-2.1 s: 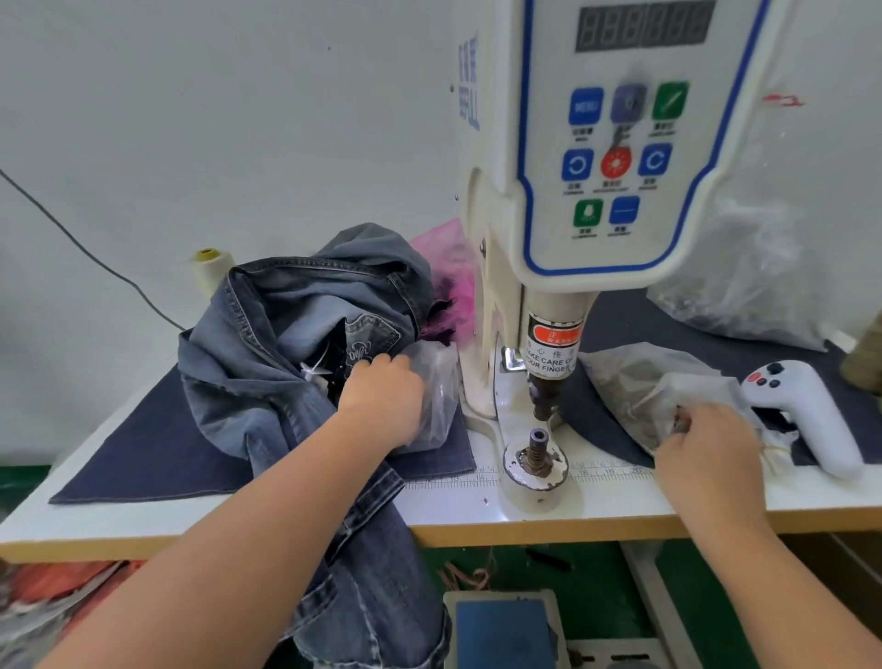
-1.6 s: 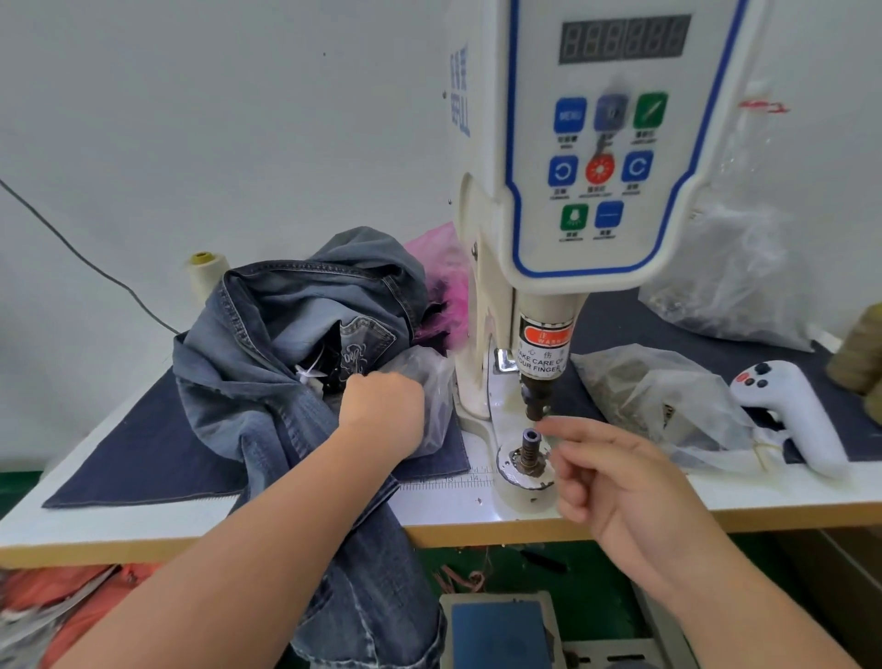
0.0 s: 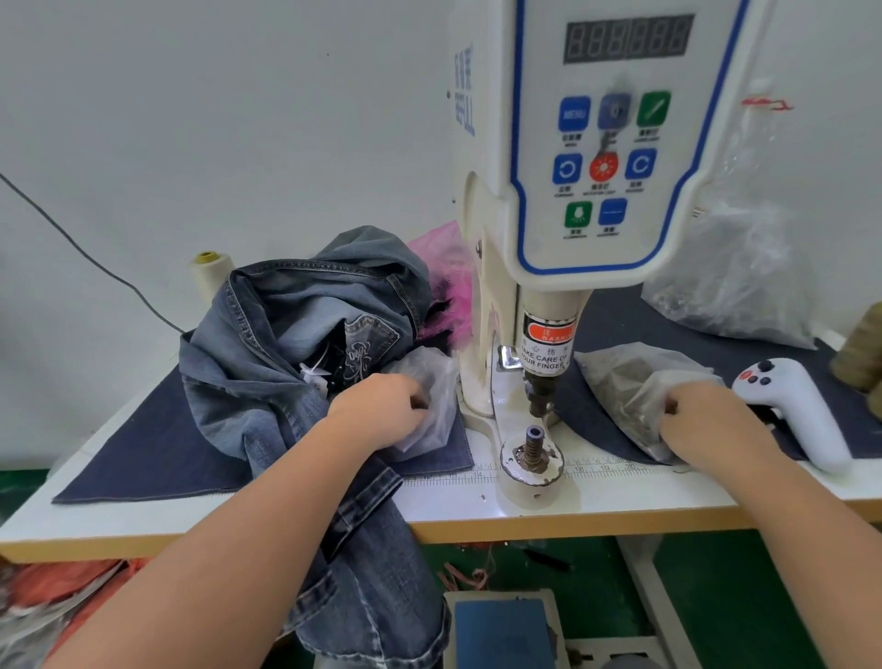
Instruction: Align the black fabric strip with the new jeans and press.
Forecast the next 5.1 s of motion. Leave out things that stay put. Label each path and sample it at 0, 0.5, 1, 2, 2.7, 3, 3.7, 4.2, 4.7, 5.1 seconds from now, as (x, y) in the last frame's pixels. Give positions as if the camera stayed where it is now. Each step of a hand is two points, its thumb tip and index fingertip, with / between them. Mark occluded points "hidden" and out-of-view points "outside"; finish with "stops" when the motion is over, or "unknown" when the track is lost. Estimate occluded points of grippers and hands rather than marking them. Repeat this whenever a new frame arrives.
left hand: (420, 409)/(429, 407) (386, 397)/(389, 396) (404, 402)/(421, 393) (397, 399)/(408, 387) (389, 394)/(401, 381) (388, 395)/(400, 389) (408, 395)/(420, 402) (393, 401)/(401, 393) (397, 398)/(416, 386) (401, 382)/(406, 381)
right hand: (679, 419)/(667, 431) (672, 402)/(663, 412) (668, 402)/(662, 415) (540, 413)/(532, 424) (535, 405)/(521, 419) (533, 418)/(533, 425) (548, 433)/(524, 414) (551, 448)/(519, 424) (553, 479)/(526, 464) (561, 501)/(535, 482)

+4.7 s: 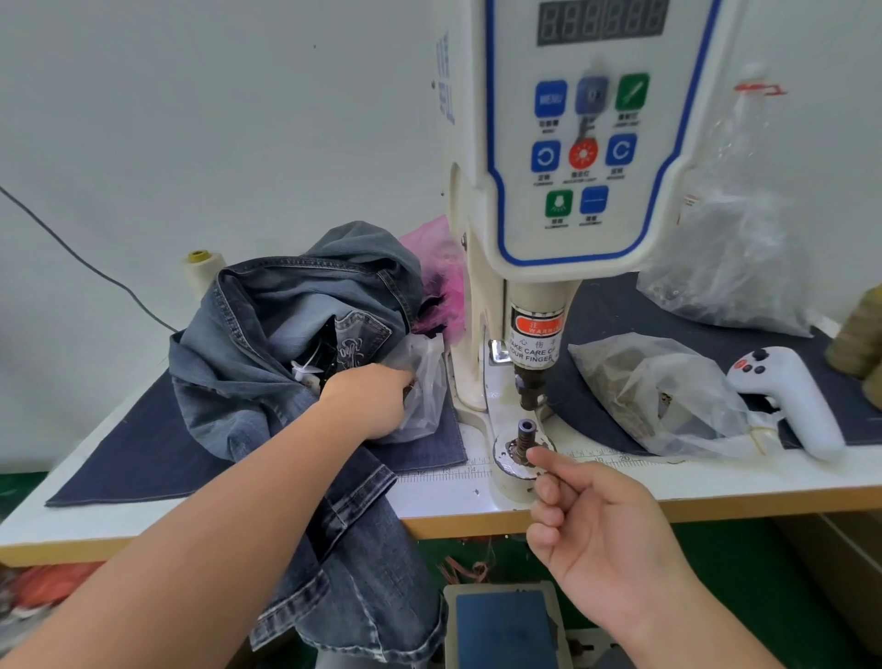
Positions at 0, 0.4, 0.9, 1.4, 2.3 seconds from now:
left hand: (390, 394)/(410, 382) (394, 378)/(400, 377) (408, 381)/(414, 392) (466, 374)/(477, 384) (529, 418)/(534, 428)
right hand: (543, 472)/(518, 457) (553, 494)/(527, 476) (555, 508)/(530, 492) (564, 508)/(541, 492) (568, 509)/(554, 500)

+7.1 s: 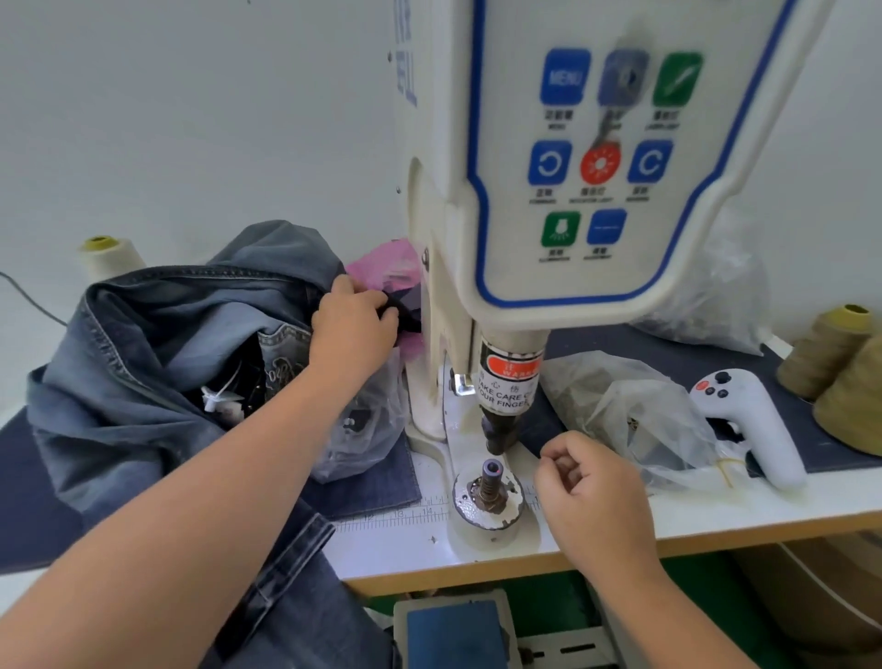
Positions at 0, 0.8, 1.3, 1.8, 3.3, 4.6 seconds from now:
blue denim jeans: (193, 400) (193, 400) (193, 400) (207, 450) (292, 490) (307, 519)
black fabric strip: (397, 309) (405, 498) (400, 582) outside (474, 561) (534, 570)
left hand: (382, 309)/(375, 310) (386, 480)/(426, 470) (329, 520)/(344, 532) (318, 578)/(310, 578) (431, 499)/(405, 486) (522, 507)/(500, 512)
right hand: (545, 462)/(538, 474) (419, 520)/(394, 475) (381, 585)/(389, 606) (413, 642)/(385, 650) (464, 525)/(448, 530) (529, 592)/(525, 565)

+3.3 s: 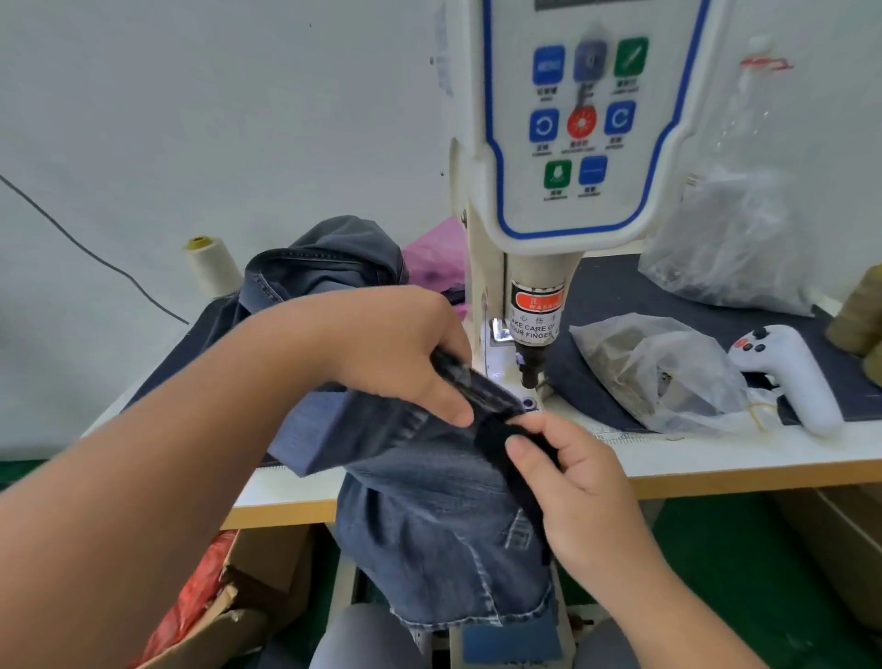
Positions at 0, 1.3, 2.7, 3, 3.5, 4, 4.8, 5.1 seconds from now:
blue denim jeans: (365, 414) (378, 432) (389, 397) (394, 397) (393, 393) (393, 391) (397, 398) (396, 400)
black fabric strip: (510, 462) (560, 471) (569, 439) (582, 435) (561, 443) (557, 445) (567, 438) (565, 440)
left hand: (474, 411)/(453, 402) (549, 418)/(531, 425) (507, 390)/(503, 403) (507, 393)/(504, 407) (487, 392)/(510, 395) (501, 380)/(510, 398) (507, 405)/(526, 400) (511, 398)/(522, 393)
right hand: (502, 439)/(488, 434) (558, 495)/(553, 465) (577, 448)/(563, 453) (600, 446)/(600, 427) (574, 443)/(577, 470) (562, 462)/(548, 470) (580, 451)/(570, 441) (577, 454)/(564, 433)

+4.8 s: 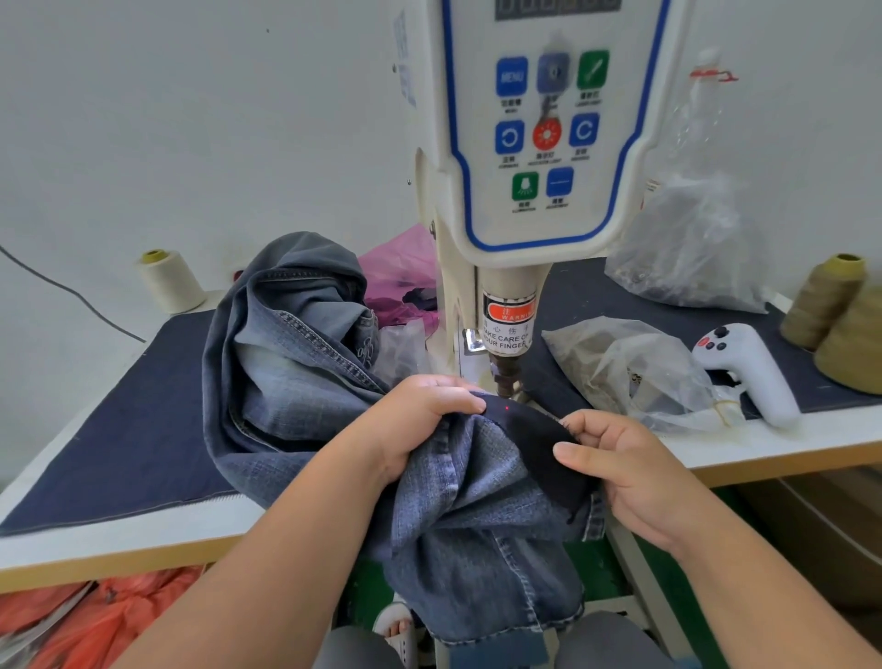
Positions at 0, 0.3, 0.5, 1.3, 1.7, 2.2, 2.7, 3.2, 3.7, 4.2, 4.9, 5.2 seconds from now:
left hand: (483, 415)/(501, 409) (486, 409)/(497, 403) (491, 411)/(503, 405) (485, 404)/(497, 407) (485, 413)/(484, 421) (485, 407)/(491, 409) (483, 408)/(490, 409) (481, 410)/(492, 412) (479, 413)/(495, 411) (483, 411)/(480, 404) stops
right hand: (556, 458)/(546, 448) (554, 462)/(540, 441) (553, 467)/(539, 425) (537, 427)/(528, 436) (534, 430)/(542, 449) (541, 427)/(535, 432) (544, 428)/(543, 437) (553, 431)/(545, 439) stops

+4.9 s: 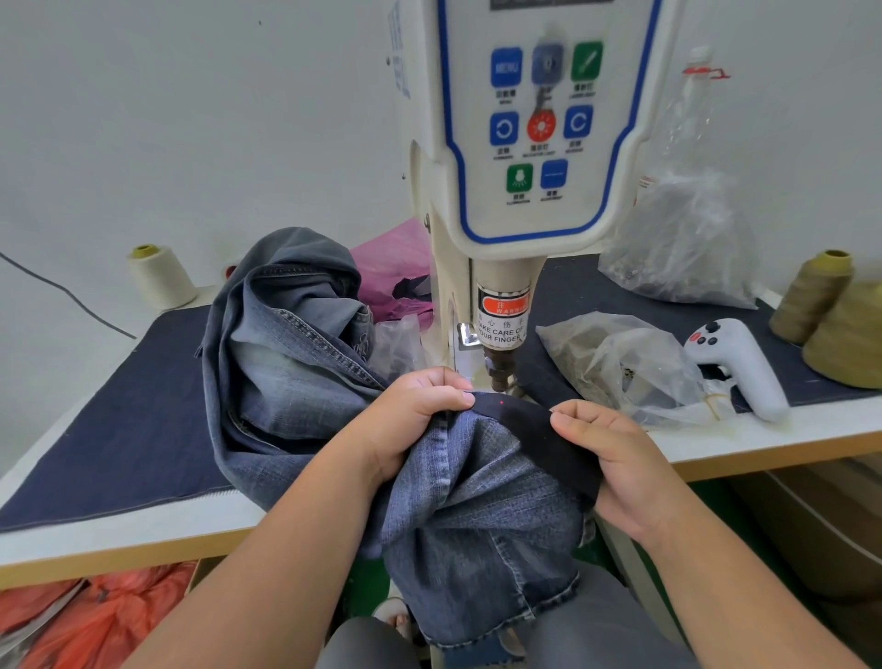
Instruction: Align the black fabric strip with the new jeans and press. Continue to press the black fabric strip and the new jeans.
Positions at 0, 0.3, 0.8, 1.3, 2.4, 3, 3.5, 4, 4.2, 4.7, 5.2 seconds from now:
blue denim jeans: (368, 411) (367, 411) (365, 408) (294, 421) (308, 434) stops
black fabric strip: (544, 440) (543, 440) (540, 449) (417, 572) hidden hidden hidden hidden hidden hidden hidden
small metal rivet cap: hidden (499, 404) (492, 410) (395, 516) hidden hidden hidden hidden hidden hidden hidden
left hand: (473, 405)/(471, 397) (472, 405)/(471, 398) (468, 404)/(469, 396) (387, 480)/(387, 477) (373, 375)/(377, 379) (382, 369)/(383, 349) (387, 367)/(397, 356) (385, 363)/(389, 367) (387, 358)/(393, 361) (401, 350)/(398, 360) (415, 344)/(416, 367)
right hand: (549, 424)/(540, 432) (548, 422)/(540, 431) (543, 431)/(533, 434) (419, 571)/(428, 548) (622, 366)/(623, 383) (624, 366)/(624, 384) (633, 378)/(632, 391) (624, 379)/(615, 377) (619, 382)/(612, 385) (624, 381)/(613, 385) (628, 375)/(612, 379)

